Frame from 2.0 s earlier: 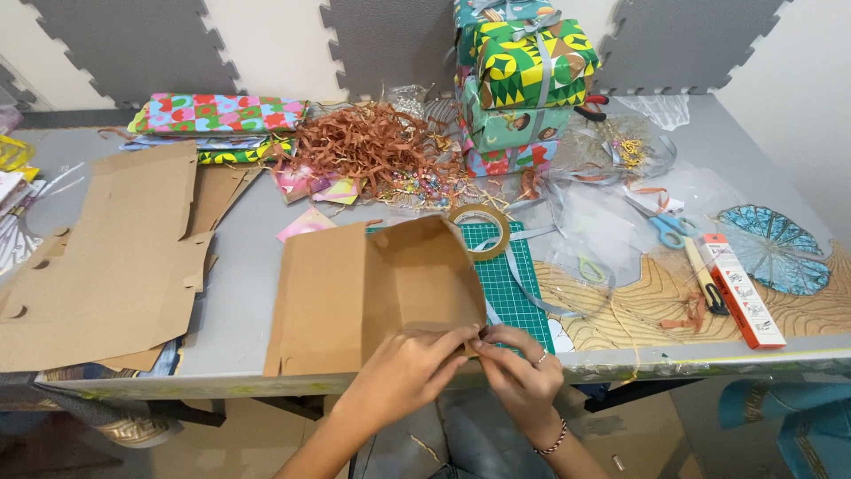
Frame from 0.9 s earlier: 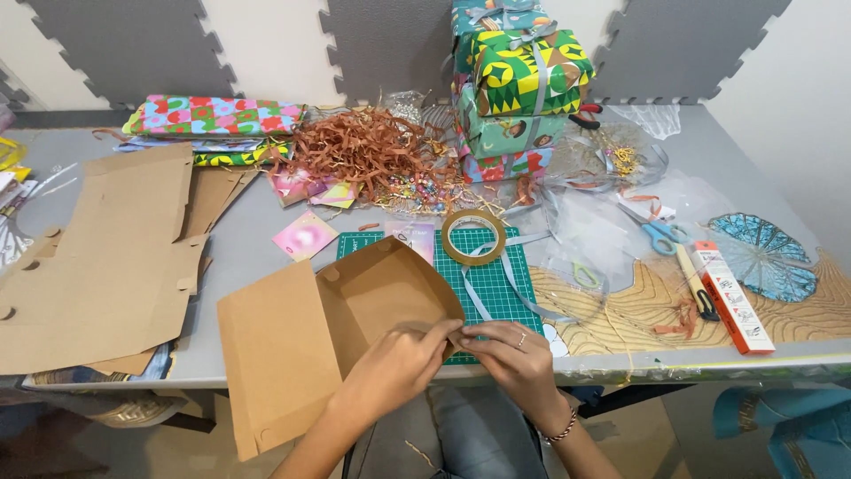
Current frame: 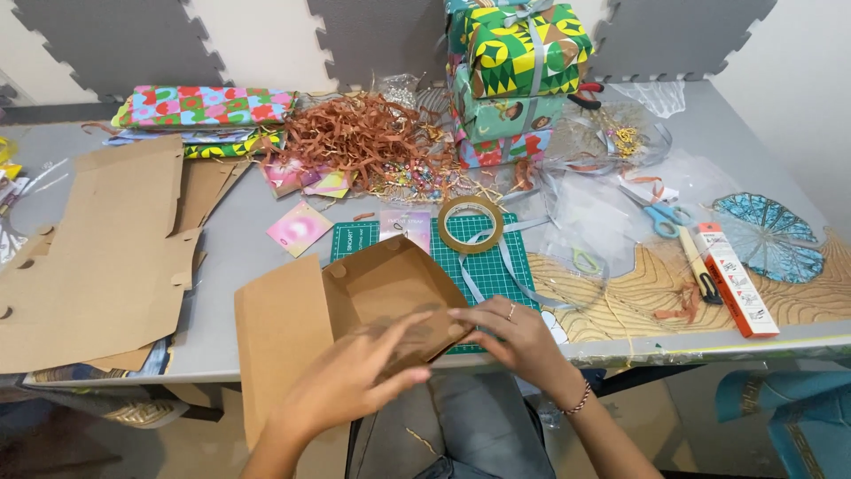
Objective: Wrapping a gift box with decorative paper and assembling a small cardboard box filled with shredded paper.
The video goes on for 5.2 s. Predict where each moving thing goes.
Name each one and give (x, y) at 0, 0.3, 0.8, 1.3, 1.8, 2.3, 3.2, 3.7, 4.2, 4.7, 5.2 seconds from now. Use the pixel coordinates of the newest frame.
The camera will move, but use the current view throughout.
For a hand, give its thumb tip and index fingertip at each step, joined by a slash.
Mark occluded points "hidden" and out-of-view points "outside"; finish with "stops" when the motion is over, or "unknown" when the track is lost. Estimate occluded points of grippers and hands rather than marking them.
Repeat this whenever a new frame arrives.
small brown cardboard box: (348, 330) (352, 329) (356, 320) (361, 317) (368, 309) (359, 320) (356, 324) (357, 324) (360, 323) (359, 325) (349, 322)
left hand: (429, 373)/(433, 311) (381, 402)/(385, 383) (377, 360)/(375, 364) (378, 331)/(373, 344) (415, 338)/(393, 360) (409, 332)/(406, 355) (412, 330)/(408, 347) (413, 329)/(403, 345) (419, 328)/(411, 342) (420, 330)/(408, 342) (421, 351)/(411, 347)
right hand: (464, 336)/(454, 309) (479, 313)/(463, 305) (453, 346)/(450, 348) (445, 368)/(442, 363) (423, 361)/(426, 361) (422, 356)/(424, 356) (420, 356)/(426, 357) (424, 362)/(427, 355) (428, 355)/(426, 354) (426, 355)/(428, 357) (424, 352)/(418, 340)

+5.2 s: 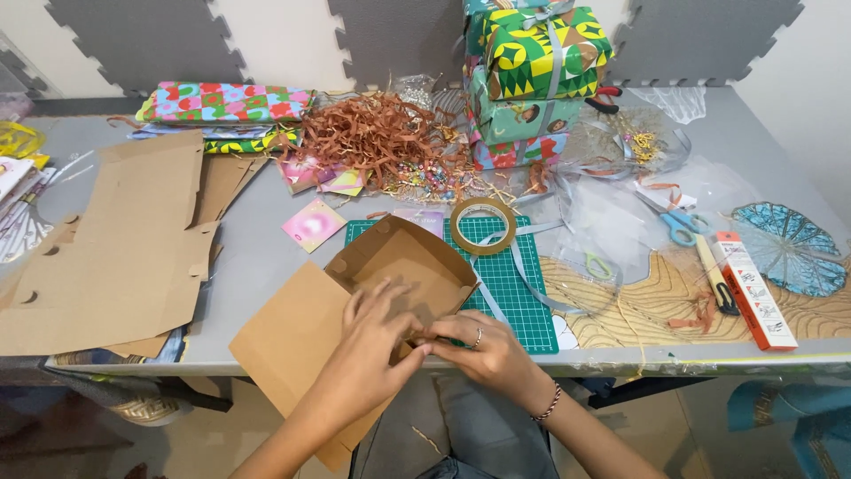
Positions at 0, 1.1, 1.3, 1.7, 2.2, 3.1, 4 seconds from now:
small brown cardboard box: (356, 317) (353, 301) (351, 304) (368, 294) (368, 296) (368, 303) (368, 296)
left hand: (427, 348)/(417, 344) (388, 347)/(390, 325) (391, 349)/(392, 321) (392, 355)/(394, 319) (390, 357)/(393, 325) (354, 385)/(399, 332) (348, 359)/(375, 358)
right hand: (429, 350)/(424, 337) (397, 338)/(398, 328) (398, 349)/(396, 333) (389, 323)/(395, 334) (397, 338)/(398, 342) (402, 341)/(404, 355) (402, 147)/(397, 149)

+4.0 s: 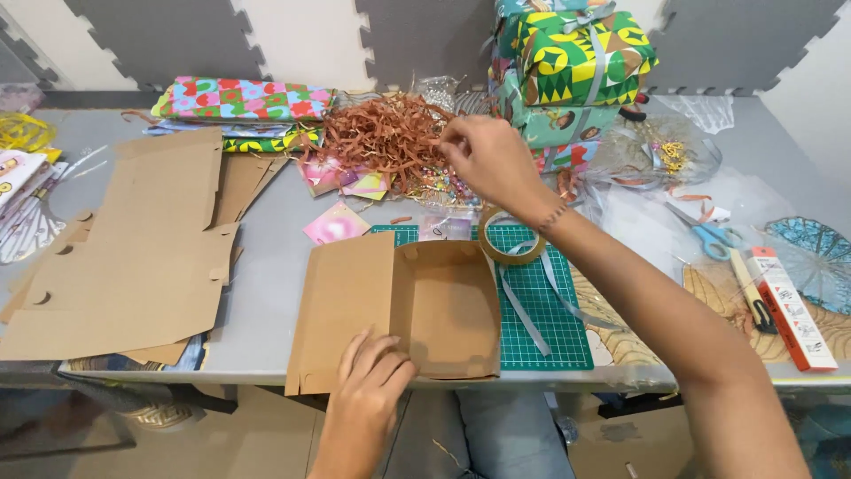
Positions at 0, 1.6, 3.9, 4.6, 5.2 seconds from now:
small brown cardboard box: (402, 310) (392, 290) (388, 286) (396, 284) (406, 293)
bunch of brown shredded paper: (386, 133) hidden (302, 135) (414, 309) (445, 283)
left hand: (380, 376)/(409, 376) (438, 371)/(388, 350) (405, 390)/(355, 332) (353, 387)/(377, 335) (454, 219)/(431, 196)

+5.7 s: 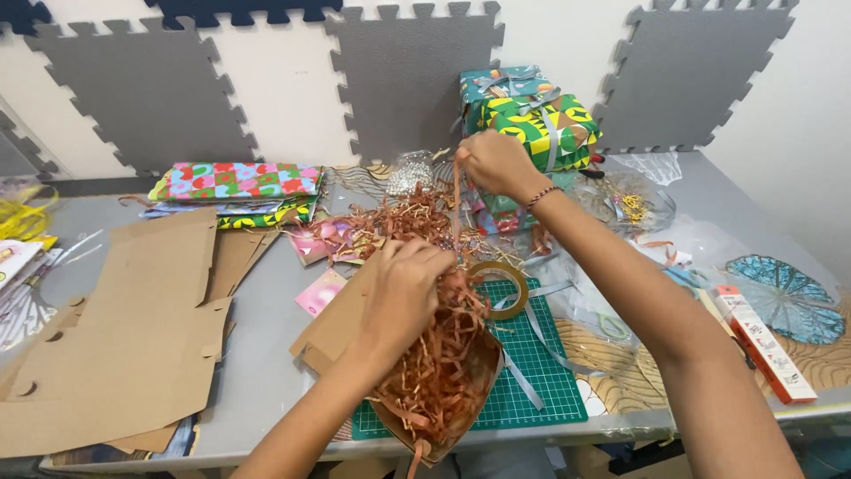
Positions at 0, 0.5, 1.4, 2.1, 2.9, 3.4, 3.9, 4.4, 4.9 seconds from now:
small brown cardboard box: (402, 353) (404, 346) (413, 341) (410, 343) (414, 348) (414, 354) (435, 373) (429, 371) (409, 371)
bunch of brown shredded paper: (436, 353) (446, 355) (454, 371) (447, 377) (444, 388) (444, 390) (450, 423) (465, 410) (435, 410)
left hand: (429, 269)/(451, 270) (425, 377)/(418, 309) (415, 388)/(420, 370) (396, 383)/(401, 375) (403, 411)/(406, 399) (386, 444)/(397, 433) (403, 402)/(407, 389) outside/(464, 420) outside/(435, 443)
right hand: (456, 154)/(471, 169) (473, 143)/(463, 101) (472, 289)/(457, 263) (454, 243)/(446, 241) (471, 337)/(458, 333) (475, 352)/(462, 345) (477, 363)/(456, 358) (557, 309)/(558, 316) (495, 378)/(473, 361)

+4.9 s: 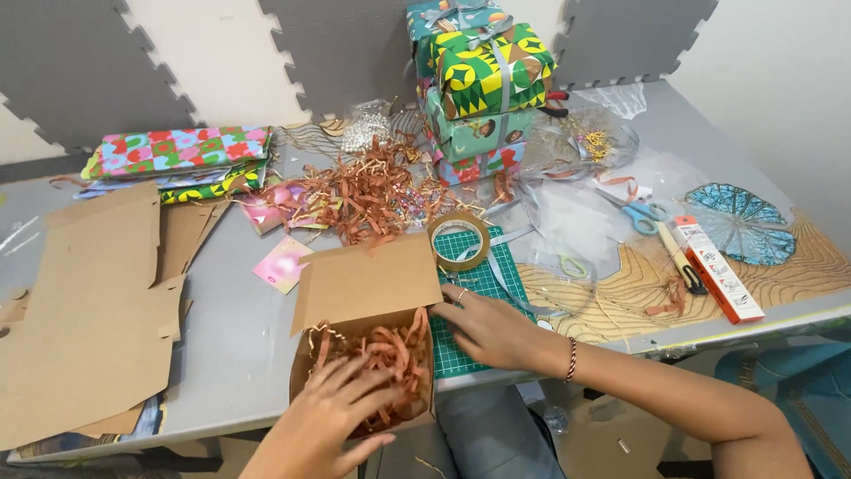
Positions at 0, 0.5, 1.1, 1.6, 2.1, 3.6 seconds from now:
small brown cardboard box: (367, 330) (275, 313) (313, 307) (334, 312) (347, 300) (376, 307)
bunch of brown shredded paper: (383, 366) (280, 365) (304, 352) (312, 350) stops
pink card packet with beaded charm: hidden (391, 284) (475, 248) (403, 287) (336, 347) (378, 347)
left hand: (393, 433)/(398, 395) (321, 426)/(346, 382) (359, 401)/(391, 352) (311, 388)/(312, 350) (332, 382)/(331, 352) (312, 317)/(247, 292)
right hand: (453, 328)/(431, 314) (407, 341)/(390, 298) (514, 260)/(492, 232) (461, 310)/(444, 294) (380, 384)/(361, 365) (448, 242)/(460, 233)

